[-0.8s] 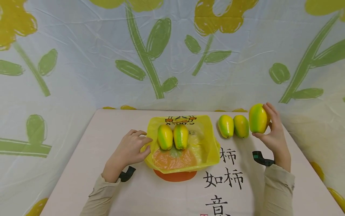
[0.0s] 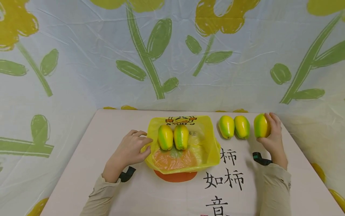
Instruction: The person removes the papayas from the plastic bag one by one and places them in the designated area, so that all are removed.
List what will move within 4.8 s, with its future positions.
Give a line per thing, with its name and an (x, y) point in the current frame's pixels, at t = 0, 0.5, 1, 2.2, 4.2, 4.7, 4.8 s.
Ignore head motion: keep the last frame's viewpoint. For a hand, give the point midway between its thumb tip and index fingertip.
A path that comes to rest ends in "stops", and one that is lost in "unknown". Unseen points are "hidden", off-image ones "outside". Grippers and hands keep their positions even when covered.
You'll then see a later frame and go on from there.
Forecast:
yellow-green papaya: (261, 127) (257, 133) (257, 133) (259, 130) stops

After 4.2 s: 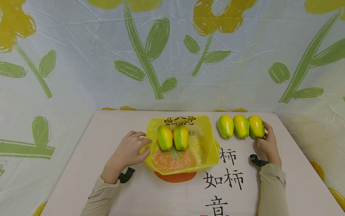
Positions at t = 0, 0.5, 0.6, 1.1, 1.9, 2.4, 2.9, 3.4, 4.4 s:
right hand: (263, 132) (263, 132) (264, 132) (270, 129) (267, 119) (255, 117) (243, 117) (224, 118) (180, 131)

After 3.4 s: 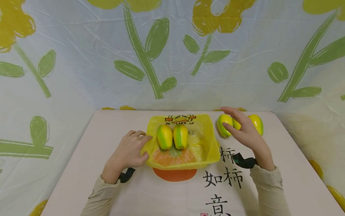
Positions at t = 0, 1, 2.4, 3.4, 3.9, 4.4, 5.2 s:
yellow-green papaya: (181, 137) (180, 137) (180, 137) (181, 138) (183, 137) (187, 137) (198, 131)
left hand: (149, 145) (149, 146) (142, 158) stops
right hand: (224, 117) (180, 130) (181, 137) (182, 138) (184, 137) (189, 137) (203, 132)

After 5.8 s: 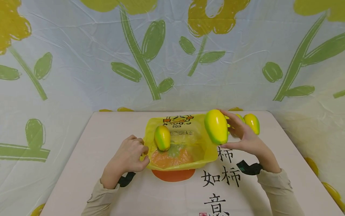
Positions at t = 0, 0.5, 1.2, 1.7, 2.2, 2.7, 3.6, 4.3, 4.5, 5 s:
yellow-green papaya: (216, 127) (233, 128) (232, 143) (230, 150) stops
right hand: (223, 129) (239, 131) (236, 145) (231, 152) stops

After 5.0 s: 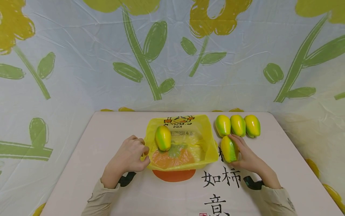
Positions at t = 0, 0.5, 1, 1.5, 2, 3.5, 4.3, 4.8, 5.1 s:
left hand: (143, 159) (143, 159) (143, 159) (143, 159) (143, 159) (144, 159) (144, 157) (148, 158) (150, 160)
right hand: (231, 151) (231, 150) (231, 150) (232, 149) (231, 138) (184, 123) (163, 135) (162, 138) (164, 141)

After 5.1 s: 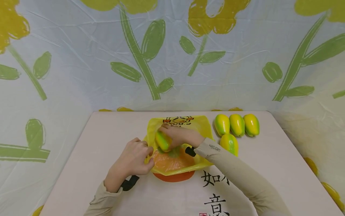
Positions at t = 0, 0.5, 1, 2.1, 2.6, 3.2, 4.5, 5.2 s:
yellow-green papaya: (163, 141) (164, 145) (166, 145) (184, 139) (199, 135) (226, 132) (249, 144) (247, 147)
right hand: (163, 141) (165, 144) (167, 145) (186, 142) (201, 140) (233, 132) (251, 145) (250, 147)

